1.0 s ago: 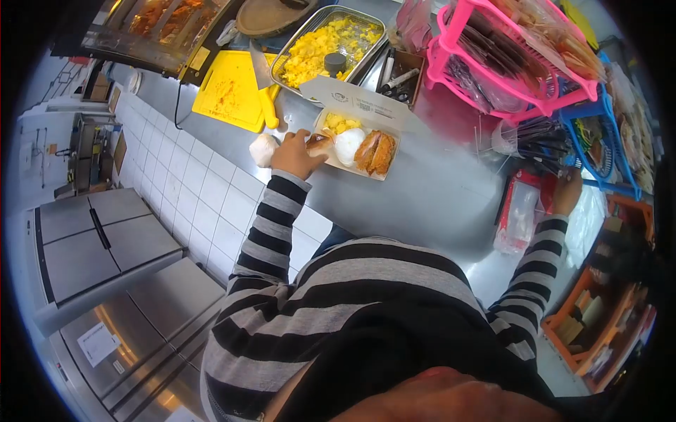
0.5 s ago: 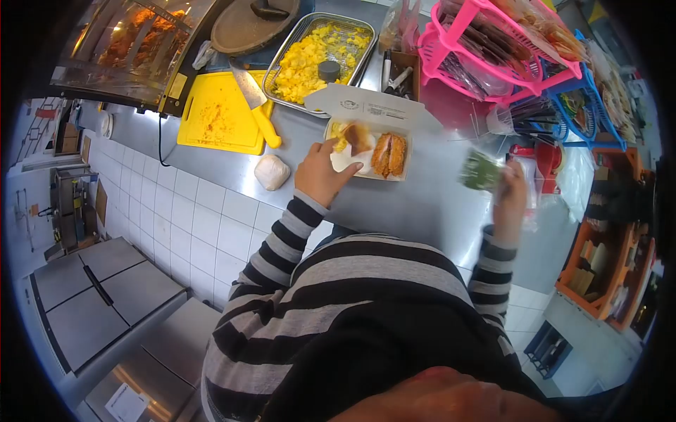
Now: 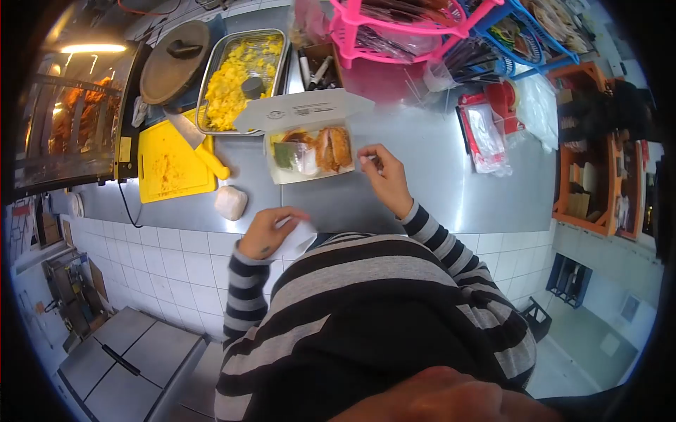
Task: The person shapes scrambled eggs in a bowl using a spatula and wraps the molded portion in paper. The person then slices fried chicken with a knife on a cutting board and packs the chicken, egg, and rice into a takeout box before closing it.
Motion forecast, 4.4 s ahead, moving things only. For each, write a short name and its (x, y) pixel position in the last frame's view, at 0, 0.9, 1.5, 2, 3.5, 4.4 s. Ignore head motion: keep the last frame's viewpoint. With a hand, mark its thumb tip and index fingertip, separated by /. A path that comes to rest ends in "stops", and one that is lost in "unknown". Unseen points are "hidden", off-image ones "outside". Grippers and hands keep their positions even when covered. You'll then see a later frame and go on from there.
white paper order slip: (300, 236) (398, 153) stops
black pen: hidden (470, 126) (424, 144) (425, 144) (406, 134) (398, 153)
left hand: (299, 223)/(303, 213) (423, 179)/(387, 136) (423, 178)/(383, 136) (423, 176)/(383, 137) (291, 129)/(283, 132) (286, 160)/(259, 146)
right hand: (361, 161)/(361, 153) (460, 143)/(461, 146) (407, 154)/(404, 152) (409, 156)/(406, 154) (411, 148)/(420, 146) (327, 153)/(349, 127)

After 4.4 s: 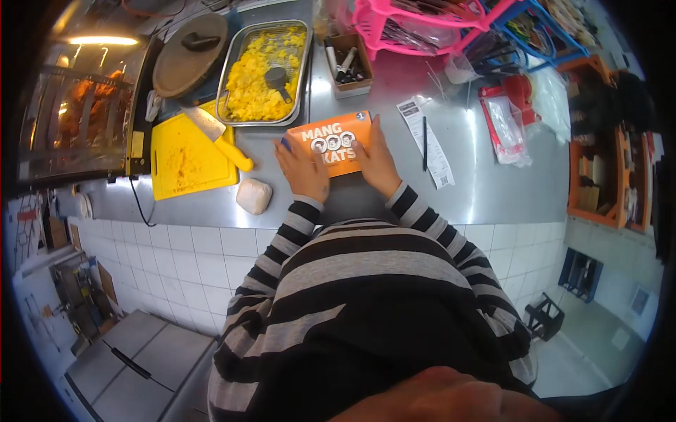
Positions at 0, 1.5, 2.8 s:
orange-lidded takeout box: (332, 145) (340, 158) (352, 154)
left hand: (316, 149)/(286, 135) (342, 173)/(318, 133) (370, 183)/(376, 164)
right hand: (357, 143)/(379, 116) (362, 167)/(373, 131) (490, 131)/(496, 126)

